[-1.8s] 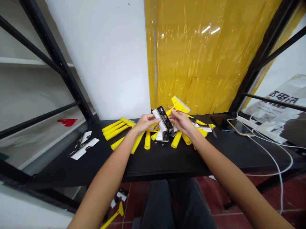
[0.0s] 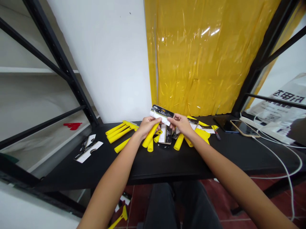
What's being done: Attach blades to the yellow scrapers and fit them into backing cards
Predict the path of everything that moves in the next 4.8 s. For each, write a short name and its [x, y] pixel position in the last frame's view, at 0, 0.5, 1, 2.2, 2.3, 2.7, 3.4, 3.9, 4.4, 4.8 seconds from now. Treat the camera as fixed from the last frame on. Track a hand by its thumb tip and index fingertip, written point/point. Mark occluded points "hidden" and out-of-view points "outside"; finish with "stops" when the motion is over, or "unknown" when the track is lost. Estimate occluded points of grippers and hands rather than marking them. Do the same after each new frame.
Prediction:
yellow scraper: [152, 133] [150, 133] [151, 132] [172, 148] stops
black and white backing card: [162, 115] [161, 115] [163, 114] [168, 121] [168, 121] [168, 122] [166, 128] [170, 129] stops
yellow scraper: [124, 144] [124, 144] [124, 144] [124, 144] [124, 144] [136, 135] [161, 116] [172, 119] [171, 122] [169, 122]
black and white backing card: [89, 151] [89, 151] [89, 151] [89, 151] [89, 151] [89, 151] [89, 151] [89, 151] [95, 151] [100, 159]
left hand: [163, 118]/[162, 122] [162, 117]/[161, 122] [162, 119]/[161, 120] [123, 135]/[119, 134] [124, 135]/[122, 134] [128, 141]/[126, 142] [154, 128]/[151, 128] [164, 133]/[162, 123] [96, 154]/[91, 151] [95, 141]/[95, 138]
right hand: [167, 119]/[172, 123] [169, 115]/[171, 120] [167, 118]/[171, 122] [175, 119]/[180, 114] [175, 119]/[180, 114] [173, 118]/[175, 111] [161, 126]/[160, 125] [174, 110]/[171, 115] stops

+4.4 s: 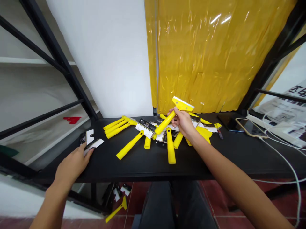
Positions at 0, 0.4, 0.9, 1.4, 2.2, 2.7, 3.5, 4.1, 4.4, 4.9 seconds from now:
yellow scraper: [167, 120] [165, 120] [168, 119] [167, 116] [163, 103] [161, 106] [157, 107] [156, 111] [147, 126] [140, 133]
black and white backing card: [93, 146] [96, 155] [115, 146] [115, 148] [150, 112] [149, 112] [154, 114] [154, 116] [157, 121] [153, 115]
left hand: [93, 148]/[89, 145] [90, 136]/[91, 133] [116, 150]/[118, 141] [116, 150]/[119, 139] [148, 113]/[144, 110] [146, 112]/[141, 103] [146, 122]/[147, 114] [153, 120]/[154, 119] [155, 125]/[156, 124] [154, 120]/[155, 122]
right hand: [174, 106]/[171, 112] [172, 107]/[170, 113] [173, 106]/[170, 112] [175, 104]/[171, 109] [172, 104]/[169, 106] [171, 105]/[169, 106] [169, 105]/[166, 106] [177, 101]/[177, 101] [167, 108]/[167, 108] [164, 110]/[158, 114]

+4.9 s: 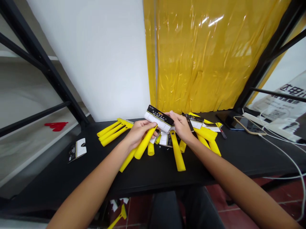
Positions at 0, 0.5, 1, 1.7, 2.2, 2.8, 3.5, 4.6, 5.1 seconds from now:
yellow scraper: [146, 141] [143, 139] [144, 133] [151, 143] stops
black and white backing card: [159, 119] [155, 115] [161, 115] [161, 123] [163, 125] stops
yellow scraper: [115, 135] [115, 135] [115, 135] [116, 133] [125, 121] [159, 122] [162, 123] stops
black and white backing card: [77, 149] [77, 149] [77, 149] [77, 149] [77, 149] [77, 149] [74, 155] hidden [88, 130]
left hand: [158, 124]/[158, 125] [153, 118]/[153, 124] [149, 115]/[152, 120] [126, 131]/[128, 126] [128, 122]/[125, 112] [159, 129]/[158, 123] [99, 139]/[93, 134] unknown
right hand: [170, 112]/[162, 116] [163, 118]/[160, 111] [163, 117]/[167, 124] [167, 121]/[168, 117] [166, 118]/[168, 108] [160, 121]/[161, 126] [169, 113]/[168, 116] stops

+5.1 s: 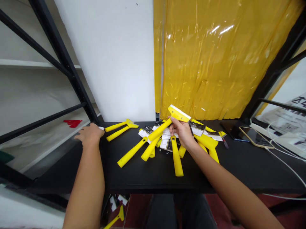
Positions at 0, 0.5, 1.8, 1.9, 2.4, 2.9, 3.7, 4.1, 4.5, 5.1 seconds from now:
yellow scraper: [163, 127] [165, 120] [166, 120] [166, 119] [170, 115] [170, 116] [168, 117] [162, 121] [161, 123] [158, 130]
black and white backing card: [99, 128] [132, 122] [146, 131] [147, 131] [153, 120] [154, 121] [151, 119] [156, 126] [157, 123] [160, 134]
left hand: [108, 129]/[103, 126] [131, 115]/[139, 116] unknown
right hand: [171, 118]/[168, 120] [176, 115]/[174, 114] [173, 116]/[170, 115] [174, 116]/[171, 115] [177, 115]/[175, 114] [178, 115]/[175, 113] [176, 115]/[173, 112] [174, 115]/[168, 116] [180, 112]/[175, 119] [175, 116]/[167, 117]

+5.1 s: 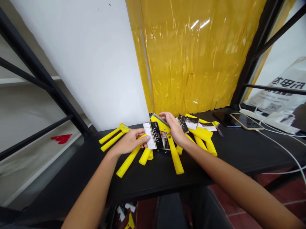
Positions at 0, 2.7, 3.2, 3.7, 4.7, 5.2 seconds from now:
yellow scraper: [145, 155] [145, 155] [145, 155] [145, 155] [145, 143] [125, 148]
black and white backing card: [157, 130] [157, 130] [157, 130] [155, 129] [151, 129] [130, 133]
yellow scraper: [152, 132] hidden [72, 183] stops
black and white backing card: [153, 135] hidden [85, 158] stops
yellow scraper with backing card: [130, 159] [130, 159] [130, 159] [130, 159] [121, 171] [113, 156]
yellow scraper: [205, 122] [197, 104] [146, 131] [104, 157] [92, 171] [92, 171]
right hand: [166, 114]/[159, 117] [199, 110]/[199, 107] [156, 125]/[149, 123] [142, 137]/[138, 133] [192, 136]/[197, 127] [187, 144]/[187, 136]

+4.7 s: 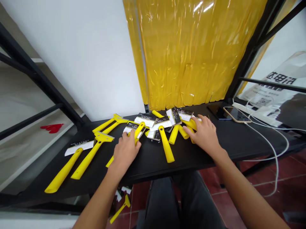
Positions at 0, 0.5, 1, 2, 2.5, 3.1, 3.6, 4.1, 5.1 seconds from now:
yellow scraper: [166, 144] [166, 144] [161, 140] [144, 114] [147, 110] [146, 111] [135, 110] [137, 112] [114, 110]
black and white backing card: [161, 124] [161, 124] [158, 125] [138, 103] [144, 110] [153, 116] [145, 115] [146, 120] [145, 130]
yellow scraper: [137, 134] [118, 138] [113, 139] [114, 137] [114, 137] [114, 137] [114, 137] hidden hidden
black and white backing card: [144, 120] [123, 124] [117, 126] [109, 129] stops
yellow scraper with backing card: [114, 159] [106, 145] [102, 147] [102, 151] [102, 155] [102, 155] [102, 155] [102, 155] hidden
left hand: [137, 141]/[134, 132] [122, 144]/[114, 139] [120, 143]/[110, 137] [136, 107]/[125, 98] [137, 99]/[137, 102] [145, 104]/[148, 108] [131, 99]/[137, 104] [139, 103]/[143, 107] [113, 94]/[122, 99]
right hand: [184, 128]/[190, 120] [178, 135]/[180, 127] [162, 148]/[161, 136] [148, 121]/[145, 110] [150, 115]/[152, 108] [152, 112]/[153, 113] [147, 118]/[146, 117] [145, 121]/[146, 115] [144, 128]/[144, 125]

